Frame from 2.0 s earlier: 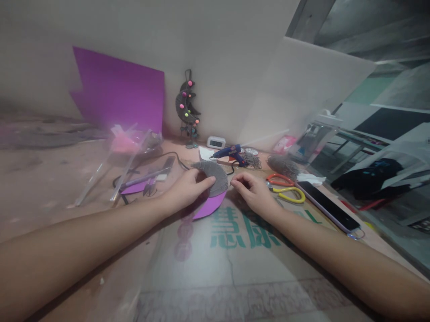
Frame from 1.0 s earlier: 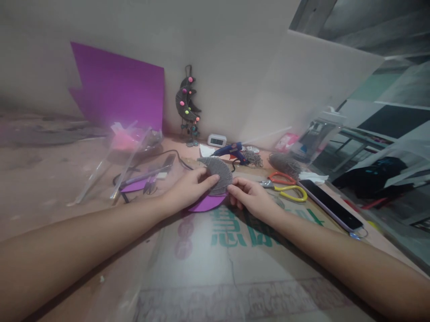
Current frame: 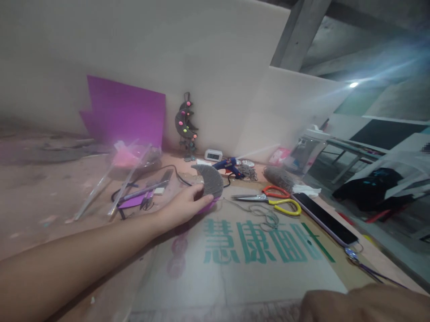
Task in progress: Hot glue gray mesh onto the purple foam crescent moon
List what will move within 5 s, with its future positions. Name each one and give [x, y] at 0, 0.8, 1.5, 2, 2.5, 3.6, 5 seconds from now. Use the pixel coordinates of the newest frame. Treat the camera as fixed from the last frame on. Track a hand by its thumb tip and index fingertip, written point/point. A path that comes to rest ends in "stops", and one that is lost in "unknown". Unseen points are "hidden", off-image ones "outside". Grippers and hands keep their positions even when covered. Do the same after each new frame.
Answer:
purple foam crescent wrapped in gray yarn: [212, 184] [210, 187] [215, 194] [216, 197] [218, 196] [219, 194] [214, 190]
gray yarn strand: hidden [260, 214] [272, 216] [271, 216] [271, 216] [271, 213] [276, 213]
left hand: [215, 197]/[217, 195] [210, 187]/[214, 193] [214, 196]/[209, 207] [215, 200]/[207, 211] [219, 208]/[210, 212] [217, 202]/[206, 212] [215, 194]/[204, 204]

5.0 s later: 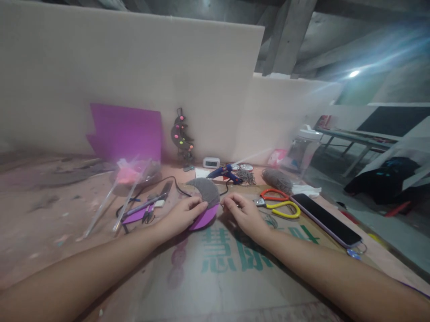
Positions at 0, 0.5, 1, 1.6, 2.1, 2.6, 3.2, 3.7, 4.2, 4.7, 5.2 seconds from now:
right hand: [225, 199]/[223, 207] [222, 206]/[226, 220] [216, 213]/[219, 224] [220, 207]/[223, 218] [219, 205]/[219, 211] [219, 206]/[223, 215] [226, 201]/[225, 193] [220, 206]/[216, 207] [221, 204]/[219, 213] [221, 206]/[224, 214] [220, 207]/[225, 215]

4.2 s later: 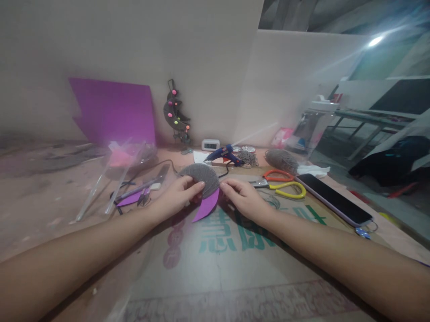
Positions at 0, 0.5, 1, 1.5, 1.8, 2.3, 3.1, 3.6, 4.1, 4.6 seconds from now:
purple foam crescent wrapped in gray yarn: [209, 184] [213, 178] [211, 180] [211, 181] [211, 182] [211, 184] [218, 171] [215, 177] [208, 186] [208, 190]
left hand: [206, 183]/[199, 196] [208, 187]/[204, 195] [207, 190]/[204, 198] [207, 189]/[203, 200] [211, 194]/[205, 200] [207, 195]/[208, 201] [206, 188]/[204, 202] [211, 201]/[211, 204] [206, 186]/[204, 200] [206, 185]/[198, 204]
right hand: [220, 185]/[218, 194] [220, 187]/[223, 195] [220, 188]/[224, 196] [220, 188]/[223, 196] [220, 189]/[224, 197] [221, 187]/[222, 195] [227, 174]/[229, 181] [225, 178]/[223, 182] [221, 191]/[220, 194] [223, 185]/[219, 189]

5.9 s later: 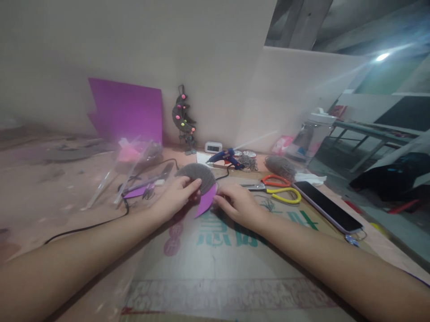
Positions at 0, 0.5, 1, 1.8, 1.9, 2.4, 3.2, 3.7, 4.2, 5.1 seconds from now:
purple foam crescent wrapped in gray yarn: [206, 183] [201, 180] [202, 185] [200, 180] [200, 179] [202, 180] [200, 179] [198, 177] stops
blue hot glue gun: [225, 157] [225, 157] [225, 157] [225, 157] [225, 157] [225, 156] [244, 146] [241, 188] [238, 195] [239, 195]
gray yarn strand: [267, 203] [266, 202] [267, 203] [212, 203] stops
left hand: [204, 180]/[199, 193] [200, 177]/[193, 190] [211, 192]/[210, 183] [201, 181]/[202, 178] [202, 181]/[202, 180] [202, 181]/[203, 181] [200, 178]/[198, 182] [198, 176]/[196, 182] [199, 177]/[194, 185] [199, 177]/[194, 186]
right hand: [214, 198]/[218, 203] [215, 194]/[214, 190] [217, 203]/[215, 202] [222, 196]/[217, 190] [235, 178]/[231, 174] [229, 164]/[230, 159] [237, 154]/[234, 152] [231, 195]/[234, 194] [228, 201]/[235, 200] [227, 202]/[237, 200]

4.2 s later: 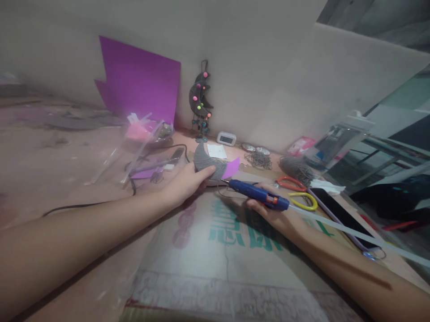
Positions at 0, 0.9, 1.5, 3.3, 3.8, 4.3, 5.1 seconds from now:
blue hot glue gun: [259, 194] [258, 194] [258, 194] [261, 188] stops
left hand: [215, 168]/[207, 176] [215, 168]/[208, 177] [216, 168]/[208, 178] [218, 170]/[211, 173] [220, 171]/[212, 176] [221, 174]/[213, 179] [216, 167]/[208, 177]
right hand: [246, 199]/[251, 199] [243, 199]/[251, 198] [244, 198]/[253, 200] [248, 192]/[260, 198] [250, 188]/[261, 193] [251, 187]/[261, 192] [250, 190]/[255, 189]

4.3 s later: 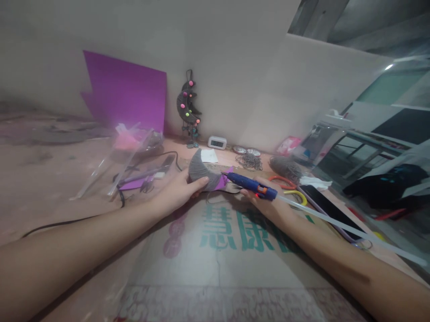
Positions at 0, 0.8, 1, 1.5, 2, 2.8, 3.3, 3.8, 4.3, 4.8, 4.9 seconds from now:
right hand: [241, 189]/[251, 193] [240, 192]/[245, 191] [240, 193]/[246, 193] [241, 191]/[247, 191] [240, 190]/[247, 192] [241, 190]/[246, 188] [239, 192]/[244, 190] [240, 191]/[244, 192] [241, 193]/[241, 183] stops

